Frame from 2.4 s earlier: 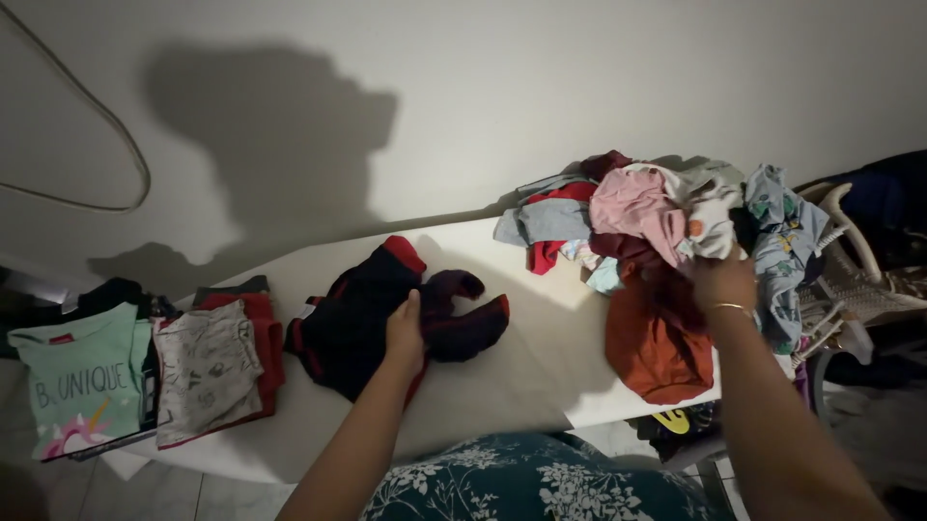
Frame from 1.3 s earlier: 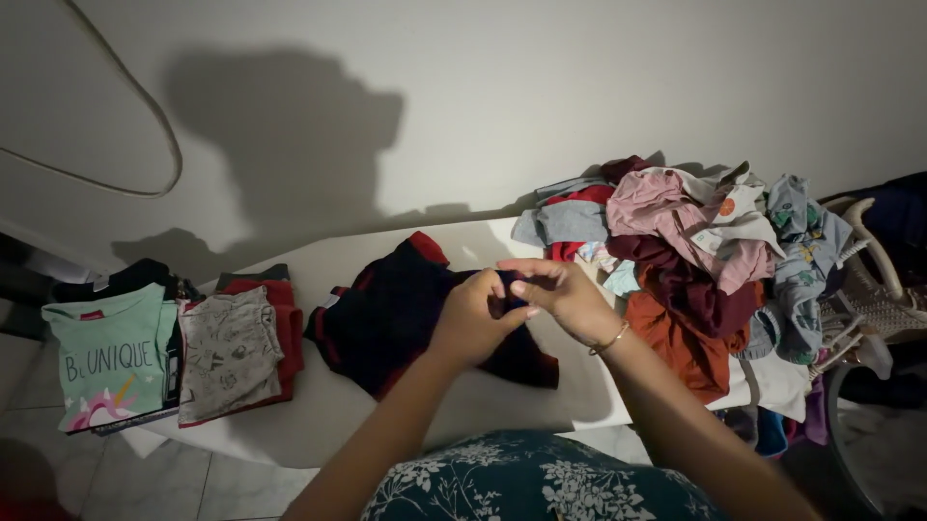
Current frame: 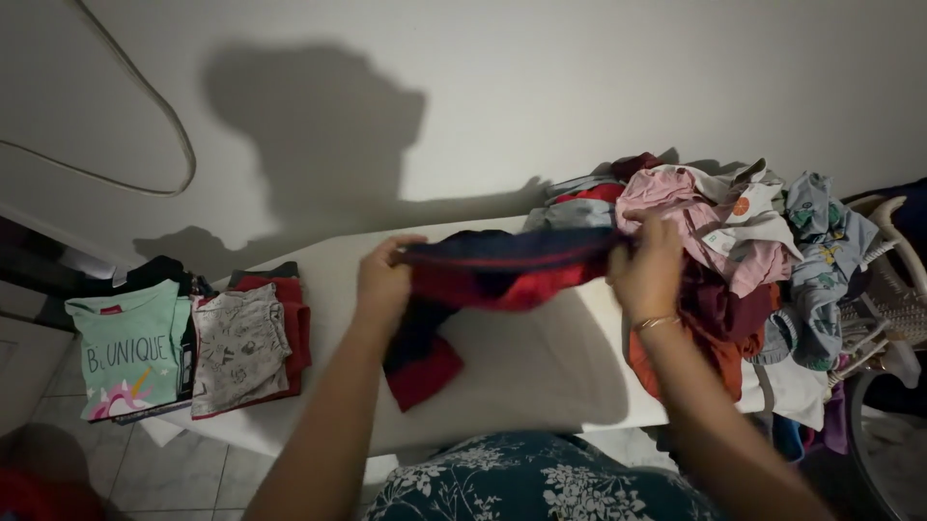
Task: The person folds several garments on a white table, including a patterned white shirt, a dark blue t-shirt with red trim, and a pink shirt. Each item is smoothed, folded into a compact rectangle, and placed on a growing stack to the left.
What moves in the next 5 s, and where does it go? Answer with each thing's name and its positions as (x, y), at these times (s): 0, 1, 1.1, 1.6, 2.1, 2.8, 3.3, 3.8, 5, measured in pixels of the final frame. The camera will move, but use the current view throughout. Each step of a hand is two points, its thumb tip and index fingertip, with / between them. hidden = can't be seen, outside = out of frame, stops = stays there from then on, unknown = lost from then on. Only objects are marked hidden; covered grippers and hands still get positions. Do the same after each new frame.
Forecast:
navy t-shirt with red trim: (485, 275) (529, 244) (497, 245) (472, 265) (468, 280) (519, 346) (454, 341) (501, 277) (469, 293)
left hand: (411, 265)/(425, 241) (522, 377)/(526, 373) (552, 396)/(557, 390) (477, 270)/(476, 254) (441, 253)/(463, 239) (505, 361)/(514, 356) (407, 289)/(402, 298) (338, 276)/(361, 280) (421, 380)/(430, 346)
right hand: (622, 248)/(629, 217) (495, 218)/(478, 198) (461, 211)/(441, 190) (468, 240)/(448, 230) (461, 274)/(443, 268) (558, 230)/(537, 222) (449, 360)/(444, 354) (696, 208)/(679, 203) (549, 356)/(528, 325)

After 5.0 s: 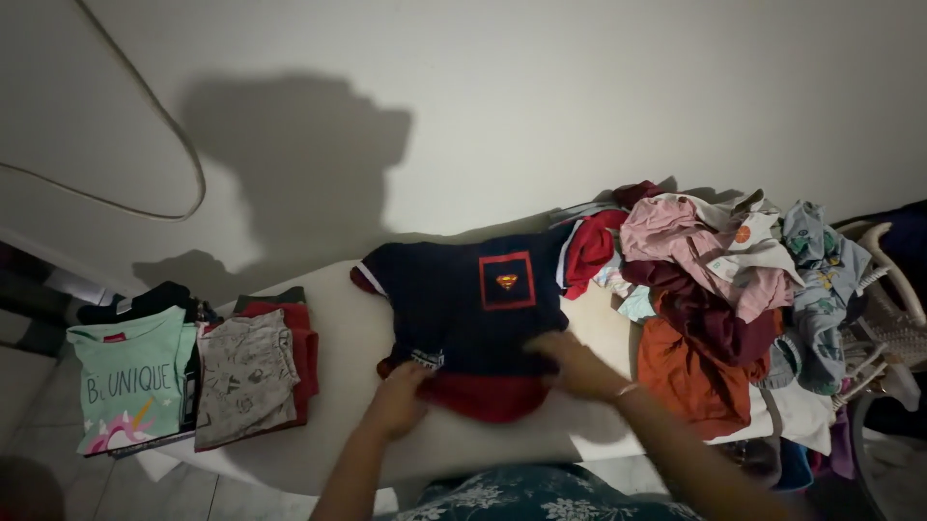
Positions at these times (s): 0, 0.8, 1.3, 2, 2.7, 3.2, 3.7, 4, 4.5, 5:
navy t-shirt with red trim: (471, 316) (469, 310) (479, 295) (397, 265) (497, 324) (501, 318) (503, 329) (472, 332) (474, 349) (477, 358)
left hand: (423, 406)/(432, 370) (438, 355)/(419, 340) (357, 322)/(366, 320) (335, 66)/(334, 55) (410, 375)/(387, 376) (409, 383)/(399, 372) (432, 352)/(422, 359) (368, 340)/(356, 346) (399, 366)/(390, 379) (359, 388)/(358, 390)
right hand: (552, 380)/(531, 349) (563, 365)/(560, 357) (613, 271)/(618, 253) (569, 316)/(550, 317) (607, 342)/(611, 353) (638, 355)/(645, 356) (635, 358)/(641, 360) (609, 387)/(611, 398) (585, 301)/(592, 274) (595, 287)/(578, 265)

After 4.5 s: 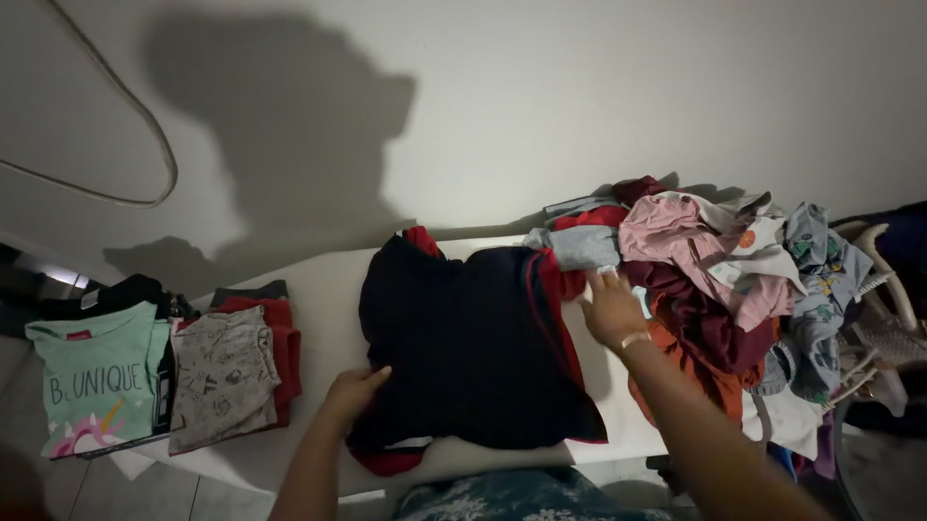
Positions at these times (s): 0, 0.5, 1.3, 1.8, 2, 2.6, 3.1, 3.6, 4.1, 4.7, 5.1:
navy t-shirt with red trim: (466, 350) (469, 359) (476, 363) (488, 368) (481, 366) (467, 361) (468, 361) (475, 353) (475, 360) (484, 369) (491, 372)
small light grey garment: (579, 246) (575, 264) (620, 278) stops
left hand: (388, 367)/(379, 379) (347, 388)/(346, 389) (406, 342)/(398, 347) (400, 341)/(394, 358) (344, 343)/(340, 346) (369, 323)/(380, 327) (390, 333)/(398, 357) (368, 332)/(382, 333) (394, 352)/(379, 308) (407, 379)/(393, 328) (419, 315)/(417, 325)
right hand: (583, 303)/(590, 275) (593, 288)/(577, 264) (539, 280)/(539, 265) (581, 256)/(584, 244) (587, 267)/(600, 247) (437, 263)/(436, 266) (433, 270)/(438, 265) (470, 219)/(473, 221) (458, 252)/(455, 223) (498, 295)/(507, 246) (493, 294)/(519, 254)

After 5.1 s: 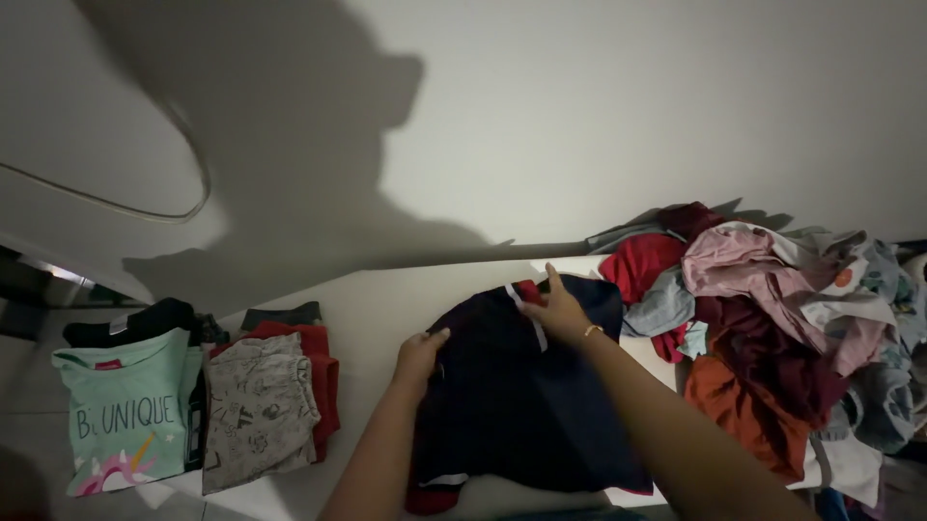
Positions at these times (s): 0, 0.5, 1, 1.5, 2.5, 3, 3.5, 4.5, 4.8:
navy t-shirt with red trim: (521, 391) (524, 398) (502, 372) (503, 370) (487, 388) (490, 384) (484, 384) (487, 367) (532, 313)
left hand: (448, 329)/(444, 338) (452, 344)/(460, 348) (368, 310)/(378, 308) (389, 409)/(367, 402) (360, 472)/(354, 481) (363, 451)/(369, 470) (349, 476)/(362, 475) (284, 385)/(284, 397) (248, 291)/(292, 275)
right hand: (524, 308)/(550, 267) (577, 285)/(575, 275) (500, 225)/(489, 163) (614, 357)/(622, 310) (582, 276)/(581, 277) (599, 247)/(601, 246) (599, 272)/(595, 263) (714, 362)/(686, 322) (840, 228)/(790, 204)

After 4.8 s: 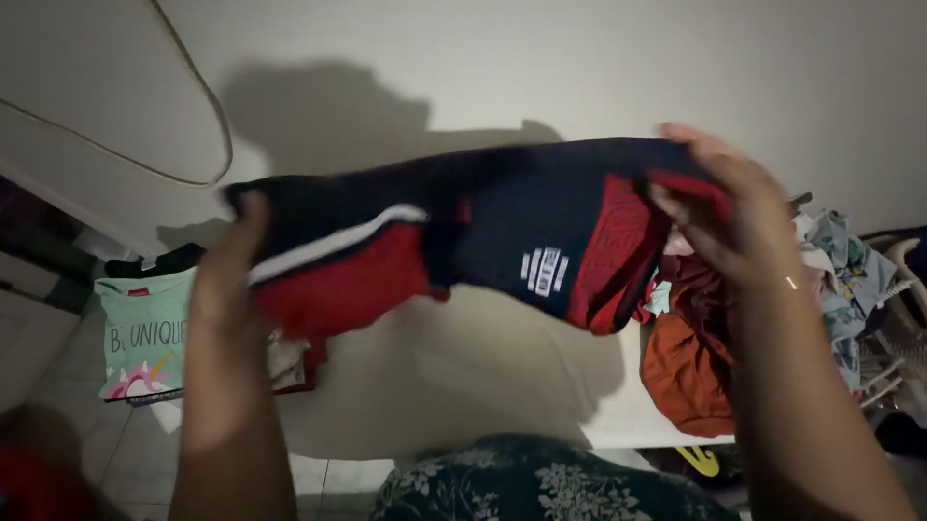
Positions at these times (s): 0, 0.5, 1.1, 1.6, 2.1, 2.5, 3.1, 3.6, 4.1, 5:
navy t-shirt with red trim: (471, 232) (445, 166) (466, 322) (472, 342) (480, 352) (477, 343) (473, 330) (467, 335) (463, 326) (468, 338)
left hand: (243, 201)/(281, 203) (259, 192)/(298, 182) (357, 414)/(368, 433) (361, 379)/(348, 404) (377, 256)/(360, 269) (369, 241)/(367, 253) (366, 244)/(352, 238) (406, 333)/(379, 305) (367, 397)/(338, 386) (434, 375)/(436, 356)
right hand: (706, 148)/(673, 135) (653, 169)/(645, 141) (585, 371)/(575, 361) (590, 308)/(593, 302) (551, 252)/(570, 257) (586, 227)/(582, 233) (578, 233)/(591, 215) (534, 314)/(542, 277) (572, 365)/(573, 337) (503, 363)/(497, 327)

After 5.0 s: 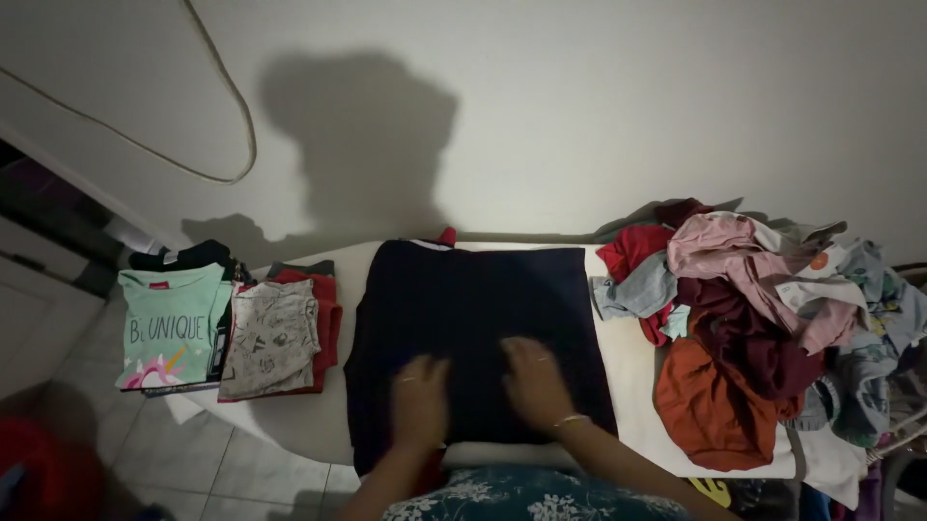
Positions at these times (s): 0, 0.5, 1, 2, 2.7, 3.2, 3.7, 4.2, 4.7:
left hand: (439, 384)/(441, 365) (415, 379)/(386, 348) (422, 370)/(407, 333) (459, 350)/(447, 312) (469, 338)/(460, 301) (424, 319)/(402, 291) (431, 315)/(413, 280) (467, 310)/(461, 277) (444, 304)/(416, 277)
right hand: (508, 378)/(505, 341) (560, 374)/(572, 335) (529, 376)/(540, 336) (481, 346)/(483, 309) (482, 327)/(480, 292) (560, 296)/(570, 263) (530, 300)/(535, 266) (475, 315)/(470, 281) (502, 300)/(515, 265)

